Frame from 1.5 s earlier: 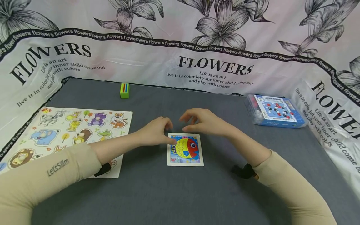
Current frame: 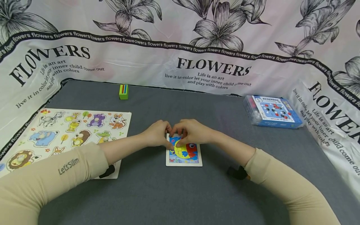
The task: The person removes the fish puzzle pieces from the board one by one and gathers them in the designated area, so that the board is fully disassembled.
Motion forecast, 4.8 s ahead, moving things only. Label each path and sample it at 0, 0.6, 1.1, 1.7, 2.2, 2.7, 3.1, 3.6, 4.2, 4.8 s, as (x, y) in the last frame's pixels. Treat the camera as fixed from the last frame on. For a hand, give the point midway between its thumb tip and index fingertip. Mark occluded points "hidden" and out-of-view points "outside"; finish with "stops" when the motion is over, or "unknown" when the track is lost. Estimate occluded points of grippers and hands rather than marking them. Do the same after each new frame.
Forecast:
blue corner puzzle piece: (174, 140) (174, 140) (174, 140) (174, 140) (174, 139) (174, 139) (175, 137) (198, 128) (219, 123) (233, 127)
right hand: (177, 141) (176, 142) (176, 141) (176, 141) (176, 140) (176, 137) (179, 134) (201, 125) (222, 119) (234, 122)

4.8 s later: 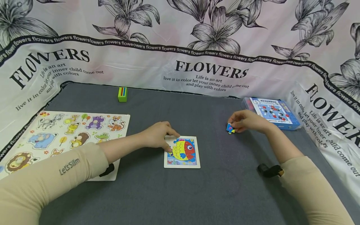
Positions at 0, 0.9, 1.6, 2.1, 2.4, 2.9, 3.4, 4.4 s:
blue corner puzzle piece: (231, 129) (237, 132) stops
right hand: (232, 124) (237, 128) (236, 129) (235, 126) (229, 122) (207, 124) (190, 133) (180, 143)

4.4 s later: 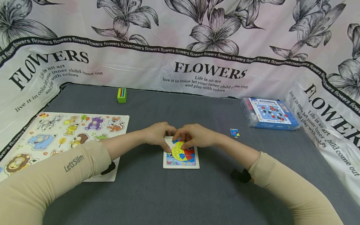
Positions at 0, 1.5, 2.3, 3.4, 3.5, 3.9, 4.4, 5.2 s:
yellow and blue edge puzzle piece: (181, 144) (181, 144) (181, 143) (206, 134) (209, 133) (227, 133) (244, 133) (245, 134)
right hand: (180, 145) (181, 146) (181, 145) (208, 131) (213, 130) (229, 129) (245, 128) (246, 131)

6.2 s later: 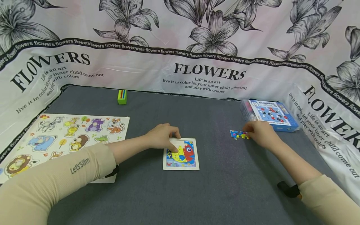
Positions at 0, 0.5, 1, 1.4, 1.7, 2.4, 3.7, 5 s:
right hand: (246, 132) (240, 128) (211, 132) (194, 139) (192, 143) (190, 148) (190, 148) (192, 144)

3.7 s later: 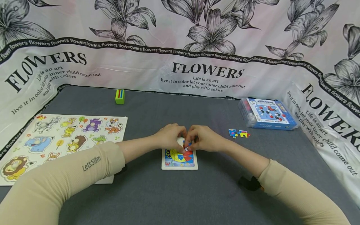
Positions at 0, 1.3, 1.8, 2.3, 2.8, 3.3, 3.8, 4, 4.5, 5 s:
red and blue fish-eye puzzle piece: (188, 147) (188, 146) (191, 141) (210, 136) (236, 132) (255, 136) (256, 136) (256, 135) (255, 135) hidden
right hand: (189, 148) (190, 143) (195, 137) (212, 132) (238, 128) (257, 132) (261, 133) (259, 134) (260, 133) (243, 130)

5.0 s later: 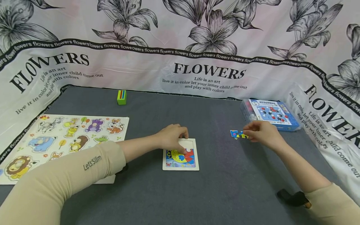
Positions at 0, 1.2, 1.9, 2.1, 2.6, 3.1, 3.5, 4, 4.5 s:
left hand: (190, 146) (179, 147) (179, 145) (179, 145) (179, 145) (179, 146) (180, 149) stops
right hand: (244, 131) (181, 150) (178, 153) (177, 153) (178, 153) (178, 153) (178, 152) (178, 153) (177, 149)

